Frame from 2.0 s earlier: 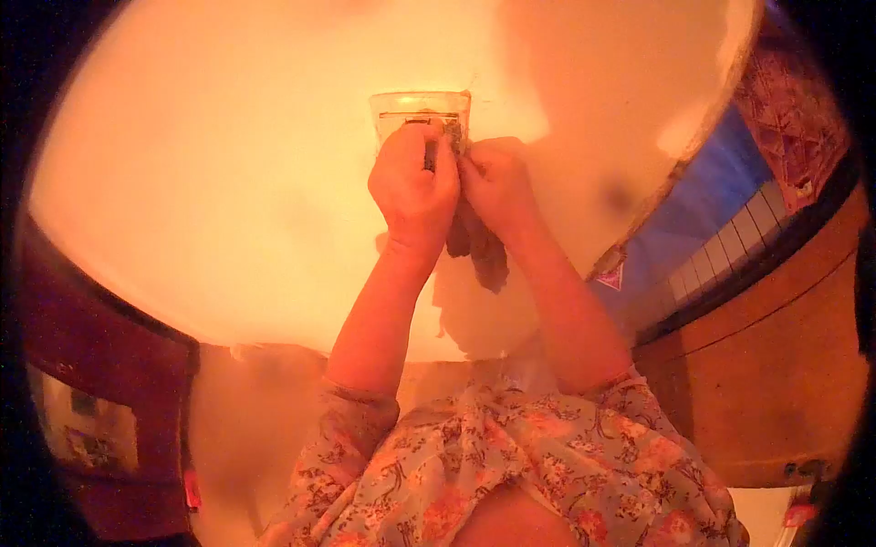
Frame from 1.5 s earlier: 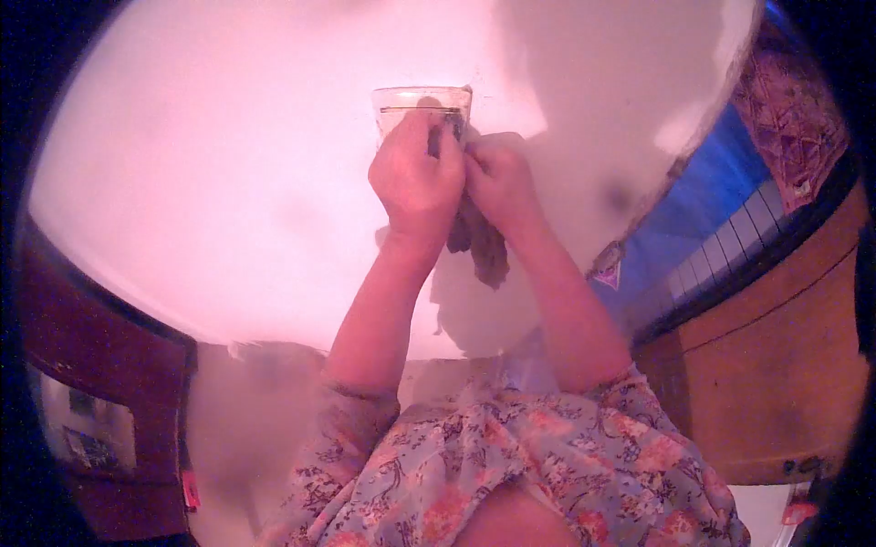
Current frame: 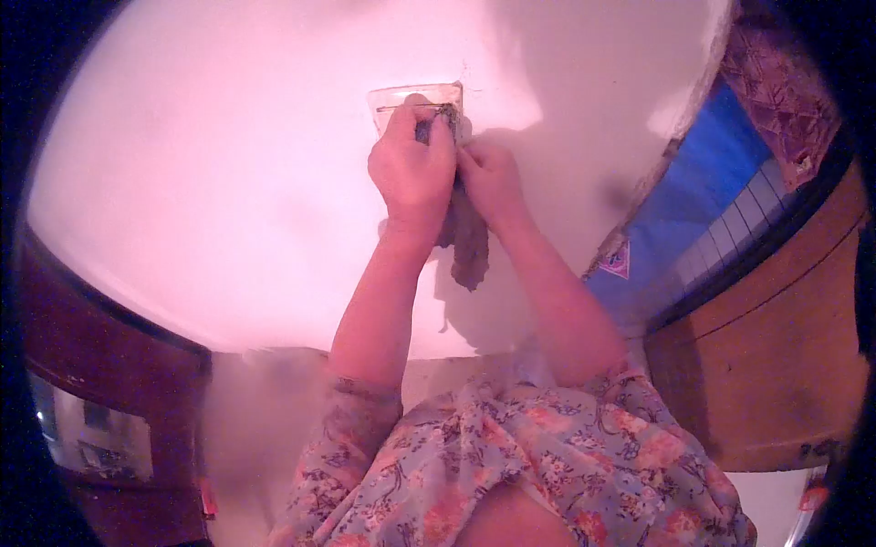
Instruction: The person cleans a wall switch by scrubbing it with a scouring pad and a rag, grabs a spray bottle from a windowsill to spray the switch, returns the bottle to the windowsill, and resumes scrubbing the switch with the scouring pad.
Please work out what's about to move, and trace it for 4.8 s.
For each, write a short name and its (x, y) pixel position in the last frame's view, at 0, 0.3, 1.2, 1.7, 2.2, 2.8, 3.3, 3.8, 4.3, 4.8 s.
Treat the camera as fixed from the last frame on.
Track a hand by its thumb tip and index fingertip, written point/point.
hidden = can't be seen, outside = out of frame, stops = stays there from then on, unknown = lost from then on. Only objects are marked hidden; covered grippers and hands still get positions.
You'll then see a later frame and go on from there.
steel wool scouring pad: (438, 120) (436, 122) (432, 127) (423, 139) (426, 154) (420, 142) (418, 142) (430, 139) (420, 171) (413, 226)
gray-brown rag: (468, 243) (465, 245) (458, 248) (451, 248) (451, 254) (446, 247) (448, 252) (458, 251) (458, 248) (476, 264)
left hand: (441, 123)/(434, 124) (434, 126)/(426, 130) (436, 122)/(426, 124) (426, 135)/(419, 137) (429, 142)/(419, 140) (425, 135)/(417, 138) (420, 138)/(415, 143) (440, 134)/(431, 140) (420, 161)/(412, 156) (419, 219)/(415, 216)
right hand: (455, 150)/(457, 161) (448, 151)/(452, 164) (449, 149)/(452, 169) (445, 153)/(446, 169) (444, 160)/(445, 174) (440, 155)/(442, 168) (441, 159)/(442, 174) (452, 153)/(450, 166) (446, 158)/(450, 174) (449, 203)/(453, 202)

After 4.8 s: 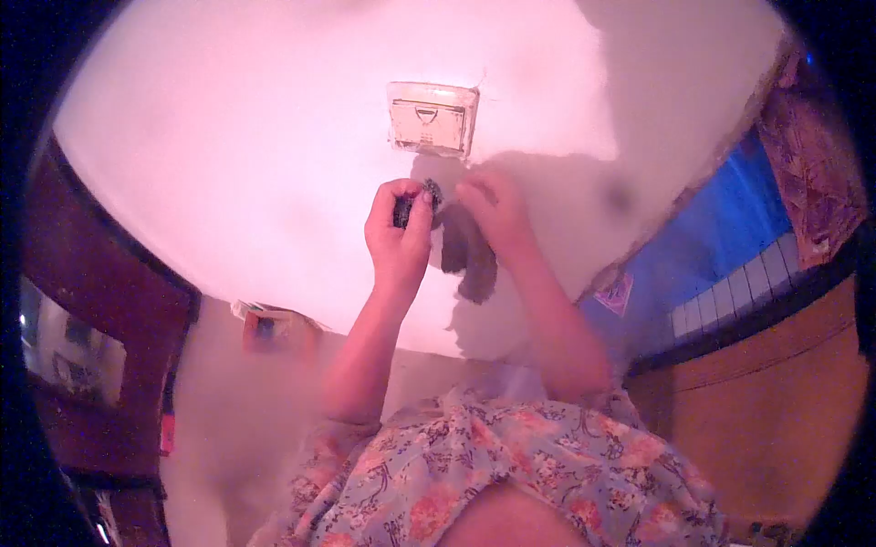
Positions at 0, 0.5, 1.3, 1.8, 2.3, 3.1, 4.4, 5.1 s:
steel wool scouring pad: (418, 204) (467, 225) (391, 222) (444, 189) (434, 140) (442, 149) (458, 153) (467, 168)
gray-brown rag: (472, 257) (498, 252) (447, 266) (464, 246) (465, 146) (461, 179) (473, 207) (477, 220)
left hand: (425, 198)/(421, 194) (483, 218)/(478, 210) (398, 212)/(397, 206) (417, 177)/(426, 149) (416, 157)/(423, 141) (413, 156)/(427, 139) (428, 162)/(445, 147) (422, 161)/(447, 145)
right hand: (459, 189)/(464, 190) (485, 225)/(490, 199) (444, 240)/(456, 221) (463, 197)/(476, 180) (452, 143)/(467, 125) (461, 130)/(476, 134) (481, 139)/(495, 142) (486, 151)/(497, 155)

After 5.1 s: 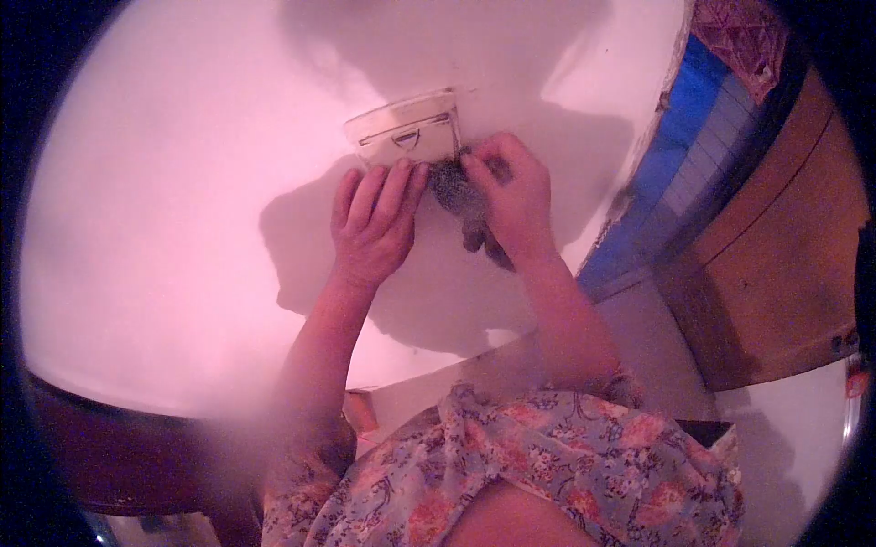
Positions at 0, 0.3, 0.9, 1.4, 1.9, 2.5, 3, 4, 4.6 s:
steel wool scouring pad: (454, 187) (453, 176) (429, 153) (433, 164) (445, 171) (437, 182) (430, 167) (443, 179) (459, 165)
gray-brown rag: (493, 238) (494, 185) (474, 120) (477, 133) (487, 145) (481, 139) (477, 133) (489, 222) (507, 140)
left hand: (400, 201)/(420, 172) (404, 192)/(426, 163) (390, 190)/(405, 163) (395, 193)/(412, 164) (396, 188)/(415, 159) (395, 190)/(410, 161) (396, 194)/(409, 170) (407, 183)/(419, 162) (419, 174)/(434, 148)
right hand: (466, 159)/(480, 158) (472, 141)/(482, 136) (444, 103)/(453, 95) (453, 122)/(462, 116) (460, 134)/(468, 125) (461, 142)/(464, 132) (454, 121)/(458, 110) (462, 125)/(474, 124) (485, 121)/(494, 122)

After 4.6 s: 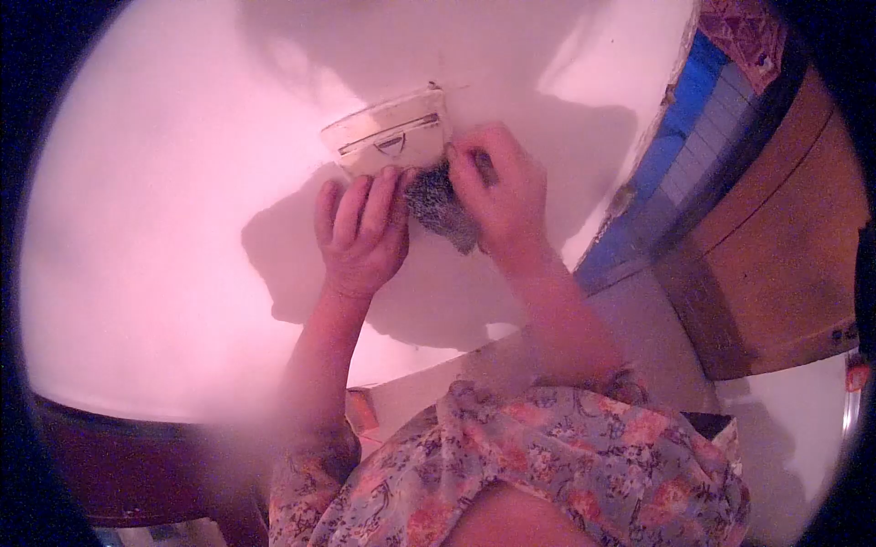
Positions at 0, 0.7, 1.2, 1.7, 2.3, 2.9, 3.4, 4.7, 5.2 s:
steel wool scouring pad: (433, 198) (400, 190) (397, 192) (358, 213) (400, 212) (395, 269) (388, 248) (440, 246) (419, 243)
gray-brown rag: (483, 170) (445, 146) hidden hidden hidden hidden hidden (472, 274) (462, 268)
left hand: (395, 202)/(408, 176) (377, 222)/(383, 201) (378, 228)/(391, 201) (387, 224)/(387, 218) (403, 230)/(412, 213) (388, 270)/(391, 260) (379, 262)/(386, 245) (402, 241)/(420, 222) (394, 248)/(404, 233)
right hand: (459, 150)/(470, 150) (413, 142)/(426, 134) (408, 132)/(416, 124) (356, 169)/(349, 160) (399, 174)/(400, 168) (392, 226)/(392, 222) (388, 211)/(384, 203) (462, 221)/(468, 217) (440, 201)/(444, 197)

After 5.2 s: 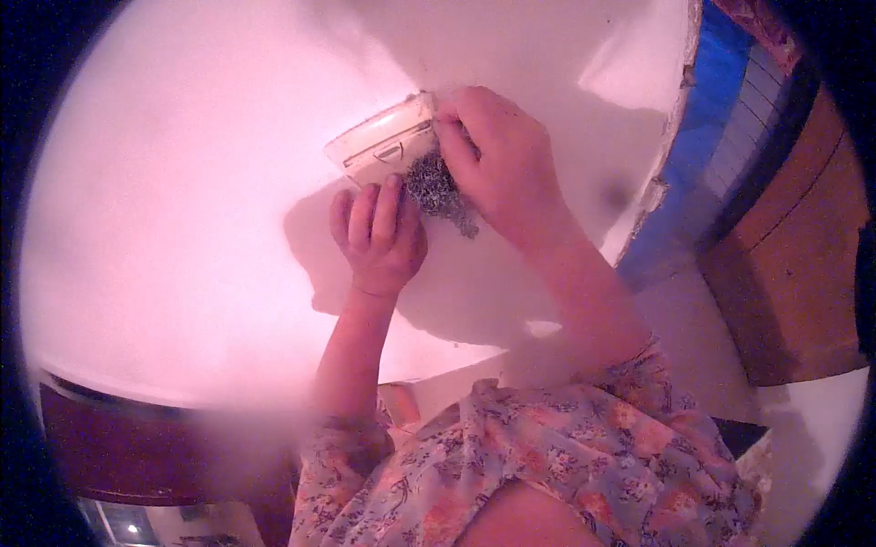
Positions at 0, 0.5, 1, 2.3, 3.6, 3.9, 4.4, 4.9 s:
steel wool scouring pad: (433, 186) (432, 179) (514, 178) (505, 192) (443, 241) (439, 242) (464, 232) (455, 282)
gray-brown rag: (496, 222) (478, 209) hidden (555, 159) hidden hidden (505, 287) (487, 324)
left hand: (408, 208)/(417, 186) (403, 209)/(406, 192) (442, 173)/(460, 149) (461, 206)/(475, 182) (424, 243)/(431, 229) (421, 248)/(431, 232) (428, 245)/(436, 230) (419, 247)/(436, 227)
right hand: (455, 128)/(459, 121) (443, 119)/(452, 111) (504, 160)/(514, 158) (521, 148)/(532, 141) (457, 211)/(444, 191) (463, 213)/(452, 196) (480, 208)/(468, 189) (479, 250)/(480, 239)

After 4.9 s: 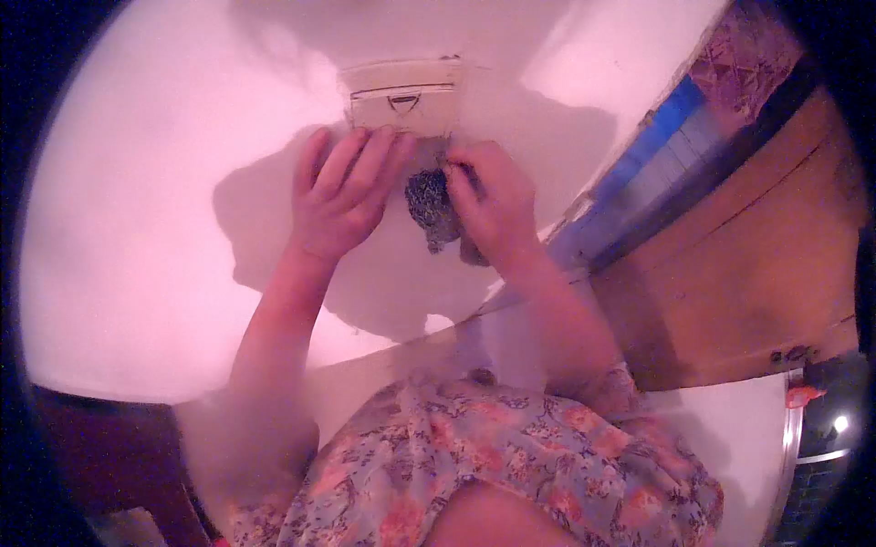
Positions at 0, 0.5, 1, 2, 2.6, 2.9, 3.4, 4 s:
steel wool scouring pad: (430, 201) (405, 206) (430, 176) (381, 176) (358, 181) (368, 170) (385, 228) (402, 294)
gray-brown rag: (471, 243) (434, 235) hidden hidden hidden hidden (424, 280) (439, 316)
left hand: (379, 169)/(409, 141) (364, 181)/(392, 158) (363, 168)/(389, 142) (333, 157)/(359, 132) (338, 163)/(363, 137) (333, 156)/(359, 129) (312, 184)/(339, 147) (383, 271)/(376, 249)
right hand: (458, 163)/(462, 151) (428, 180)/(431, 175) (443, 156)/(450, 153) (409, 151)/(416, 148) (388, 157)/(393, 153) (399, 145)/(406, 143) (409, 192)/(418, 185) (392, 255)/(388, 239)

